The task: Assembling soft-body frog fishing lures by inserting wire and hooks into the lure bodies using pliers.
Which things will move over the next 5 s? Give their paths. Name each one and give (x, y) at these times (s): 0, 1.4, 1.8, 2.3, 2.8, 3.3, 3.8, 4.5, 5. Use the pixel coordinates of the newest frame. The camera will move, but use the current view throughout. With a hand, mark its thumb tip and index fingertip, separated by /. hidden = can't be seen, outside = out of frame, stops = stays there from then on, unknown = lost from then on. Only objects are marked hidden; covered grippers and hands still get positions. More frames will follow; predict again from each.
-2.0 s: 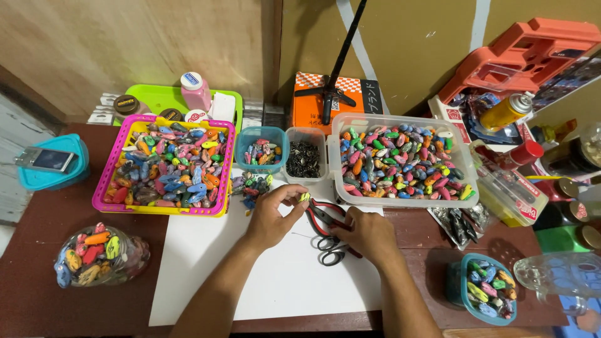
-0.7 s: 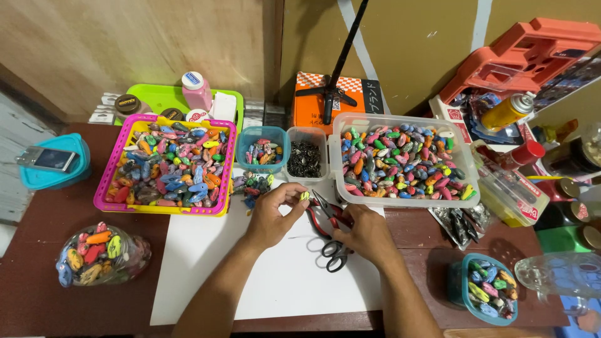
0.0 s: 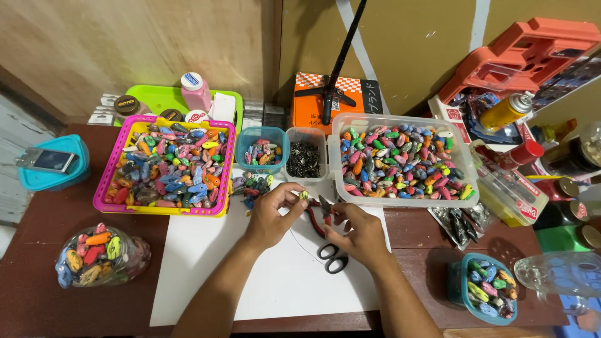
yellow-green frog lure: (303, 194) (310, 204) (311, 208) (312, 212) (315, 217) (314, 216) (322, 213) stops
red-and-black needle-nose pliers: (331, 212) (341, 211) (344, 216) (344, 220) (345, 225) (345, 223) (353, 212) (354, 218) (353, 219)
left hand: (305, 203)/(304, 192) (310, 209)/(315, 199) (312, 213)/(318, 203) (313, 216)/(324, 204) (315, 220)/(327, 211) (315, 220)/(327, 210) (314, 210)/(319, 209) (320, 215)/(325, 206) (319, 215)/(327, 205)
right hand: (323, 226)/(333, 210) (348, 225)/(343, 214) (350, 227)/(344, 216) (351, 230)/(346, 222) (353, 236)/(352, 233) (356, 231)/(345, 218) (329, 218)/(329, 207) (325, 221)/(328, 209) (324, 223)/(329, 210)

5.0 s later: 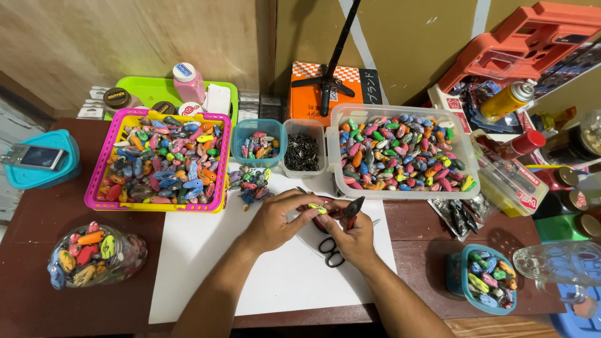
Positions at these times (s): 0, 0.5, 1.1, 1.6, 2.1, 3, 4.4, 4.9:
yellow-green frog lure: (317, 208) (319, 209) (314, 204) (316, 210) (314, 207) (306, 206) stops
left hand: (316, 210)/(324, 200) (314, 208)/(320, 200) (318, 215)/(318, 195) (314, 204)/(318, 198) (311, 201)/(317, 196) (310, 216)/(311, 200) (312, 214)/(313, 204) (314, 216)/(313, 207)
right hand: (322, 217)/(326, 204) (320, 219)/(327, 209) (319, 217)/(328, 210) (317, 217)/(326, 212) (316, 217)/(326, 210) (358, 216)/(353, 205) (355, 216)/(360, 211) (357, 210)/(363, 203)

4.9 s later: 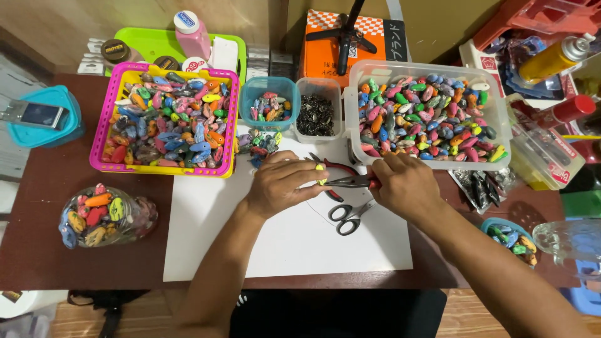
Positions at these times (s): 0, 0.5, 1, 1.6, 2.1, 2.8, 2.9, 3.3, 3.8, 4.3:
red-and-black needle-nose pliers: (359, 182) (358, 185) (358, 184) (361, 183) (362, 190) (371, 188) (372, 186) (372, 181) (370, 179) (377, 175)
left hand: (327, 184)/(326, 175) (325, 184)/(327, 174) (327, 186)/(328, 178) (325, 180)/(326, 160) (317, 172)/(330, 162) (325, 172)/(329, 158) (324, 170)/(329, 160) (329, 173)/(335, 163) (328, 176)/(334, 166) (328, 172)/(330, 160)
right hand: (372, 179)/(378, 172) (372, 189)/(376, 183) (375, 183)/(380, 178) (360, 191)/(359, 183) (325, 180)/(332, 165) (335, 178)/(339, 168) (336, 177)/(340, 166) (334, 179)/(340, 167) (333, 179)/(340, 168) (338, 176)/(342, 164)

